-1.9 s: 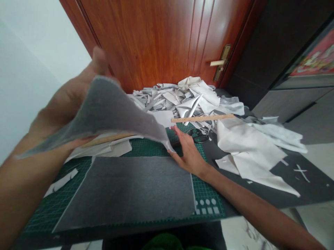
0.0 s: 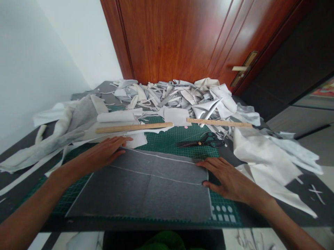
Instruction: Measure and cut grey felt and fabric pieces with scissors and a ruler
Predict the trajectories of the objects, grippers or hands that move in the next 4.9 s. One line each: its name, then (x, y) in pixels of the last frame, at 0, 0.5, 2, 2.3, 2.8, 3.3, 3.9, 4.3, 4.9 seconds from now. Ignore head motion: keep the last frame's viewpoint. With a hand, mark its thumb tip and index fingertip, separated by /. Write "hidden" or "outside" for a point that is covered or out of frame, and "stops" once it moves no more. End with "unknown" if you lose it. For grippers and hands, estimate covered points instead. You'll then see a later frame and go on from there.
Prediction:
long grey felt strip: (156, 166) (155, 165) (171, 171) (172, 170) (172, 170) (171, 169) (173, 169) (172, 169) (169, 167)
large grey felt sheet: (148, 192) (148, 192) (173, 198) (174, 198) (173, 197) (173, 197) (173, 197) (173, 197) (168, 194)
left hand: (124, 151)/(132, 142) (112, 153)/(116, 149) (123, 168)/(118, 168) (123, 168)/(119, 171) (121, 167)/(117, 171) (122, 167)/(121, 162) (125, 165)/(129, 156) (133, 166)/(131, 161) (127, 159)/(126, 159)
right hand: (205, 183)/(197, 166) (201, 173)/(203, 172) (219, 165)/(217, 161) (223, 163)/(221, 160) (221, 162)/(219, 158) (219, 162)/(218, 159) (217, 162)/(213, 159) (214, 163)/(210, 157) (211, 161)/(212, 164)

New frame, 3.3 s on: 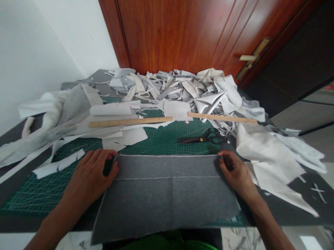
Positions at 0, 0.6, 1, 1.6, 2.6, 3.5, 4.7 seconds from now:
long grey felt strip: (170, 167) (172, 167) (172, 166) (169, 164) (171, 160) (178, 158) (162, 120)
large grey felt sheet: (171, 195) (172, 195) (172, 195) (167, 192) (169, 187) (178, 185) (182, 182)
left hand: (117, 164)/(116, 159) (121, 162)/(125, 152) (129, 163)/(128, 157) (122, 155)/(122, 156) (139, 139)/(144, 142) (152, 154)/(155, 149) (137, 121)/(136, 109)
right hand: (221, 160)/(219, 156) (219, 160)/(214, 156) (215, 160)/(211, 154) (212, 158)/(213, 161) (212, 157)/(213, 158) (214, 153)/(215, 153) (217, 132)/(212, 125)

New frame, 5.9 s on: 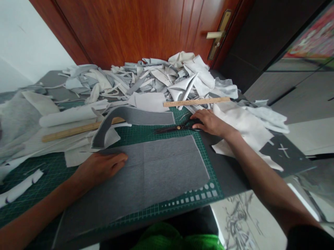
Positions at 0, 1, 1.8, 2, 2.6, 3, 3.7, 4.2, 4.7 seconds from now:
large grey felt sheet: (143, 177) (146, 188) (148, 187) (180, 169) (178, 174) (166, 174) (155, 175) (159, 175) (158, 177)
black tailor's scissors: (179, 127) (187, 121) (194, 98) (202, 92) (203, 103) (169, 142) (158, 142) (157, 142) (154, 144)
left hand: (120, 160)/(123, 163) (195, 181)/(204, 168) (198, 135)/(191, 132) (181, 96)/(175, 101) (145, 139)/(140, 140) (137, 146)/(139, 145) (138, 152)/(140, 146) (139, 152)/(141, 145) (139, 153)/(141, 150)
right hand: (191, 126)/(190, 120) (201, 121)/(200, 114) (200, 110)/(202, 110) (202, 106)/(204, 108) (197, 115)/(198, 116) (178, 150)/(181, 139) (171, 147)/(172, 136) (171, 149)/(171, 136) (168, 151)/(170, 138)

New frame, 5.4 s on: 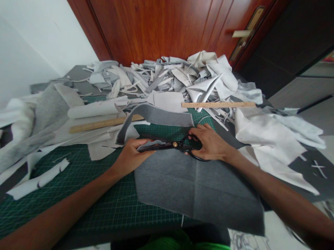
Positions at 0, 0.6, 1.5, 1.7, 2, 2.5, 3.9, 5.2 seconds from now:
black tailor's scissors: (175, 144) (175, 145) (175, 145) (175, 145) (175, 145) (175, 145) (175, 146) (184, 142)
left hand: (158, 151)/(159, 149) (156, 149)/(152, 150) (154, 148)/(157, 150) (153, 148)/(154, 153) (153, 149)/(154, 152) (153, 148)/(151, 154) (155, 149)/(143, 160) (154, 143)/(157, 145)
right hand: (186, 153)/(190, 141) (188, 152)/(192, 143) (187, 153)/(195, 147) (187, 153)/(196, 147) (188, 151)/(197, 147) (188, 152)/(197, 147) (191, 149)/(201, 148) (195, 149)/(197, 139)

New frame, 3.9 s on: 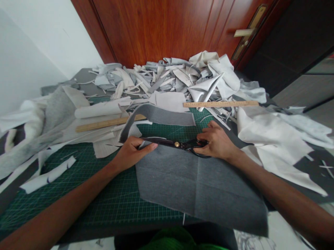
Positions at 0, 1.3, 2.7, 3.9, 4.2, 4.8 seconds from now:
black tailor's scissors: (177, 144) (185, 141) (182, 143) stops
left hand: (157, 147)/(145, 158) (156, 141)/(159, 144) stops
right hand: (192, 147)/(203, 147) (196, 148)/(199, 138) (196, 150)/(197, 139) (195, 148)/(200, 141) stops

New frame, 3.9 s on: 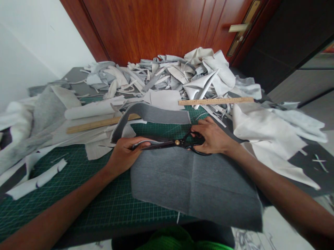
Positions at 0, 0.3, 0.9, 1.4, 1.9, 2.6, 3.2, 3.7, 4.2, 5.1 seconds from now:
black tailor's scissors: (177, 142) (177, 142) (177, 141) (177, 141) (177, 142) (177, 143) (178, 141) (176, 143) (173, 145) (183, 129)
left hand: (152, 143)/(155, 144) (151, 144)/(155, 143) (150, 144)/(155, 143) (150, 144)/(154, 142) (151, 146)/(154, 145) (151, 147)/(156, 143) (151, 145)/(156, 145) (152, 147)/(156, 144) (153, 151)/(154, 149) (149, 140)/(150, 141)
right hand: (190, 147)/(195, 140) (190, 147)/(197, 140) (190, 145)/(198, 140) (192, 144)/(200, 141) (192, 144)/(199, 141) (192, 146)/(197, 141) (193, 145)/(196, 139) (192, 147)/(195, 140) (187, 149)/(192, 142) (193, 138)/(200, 134)

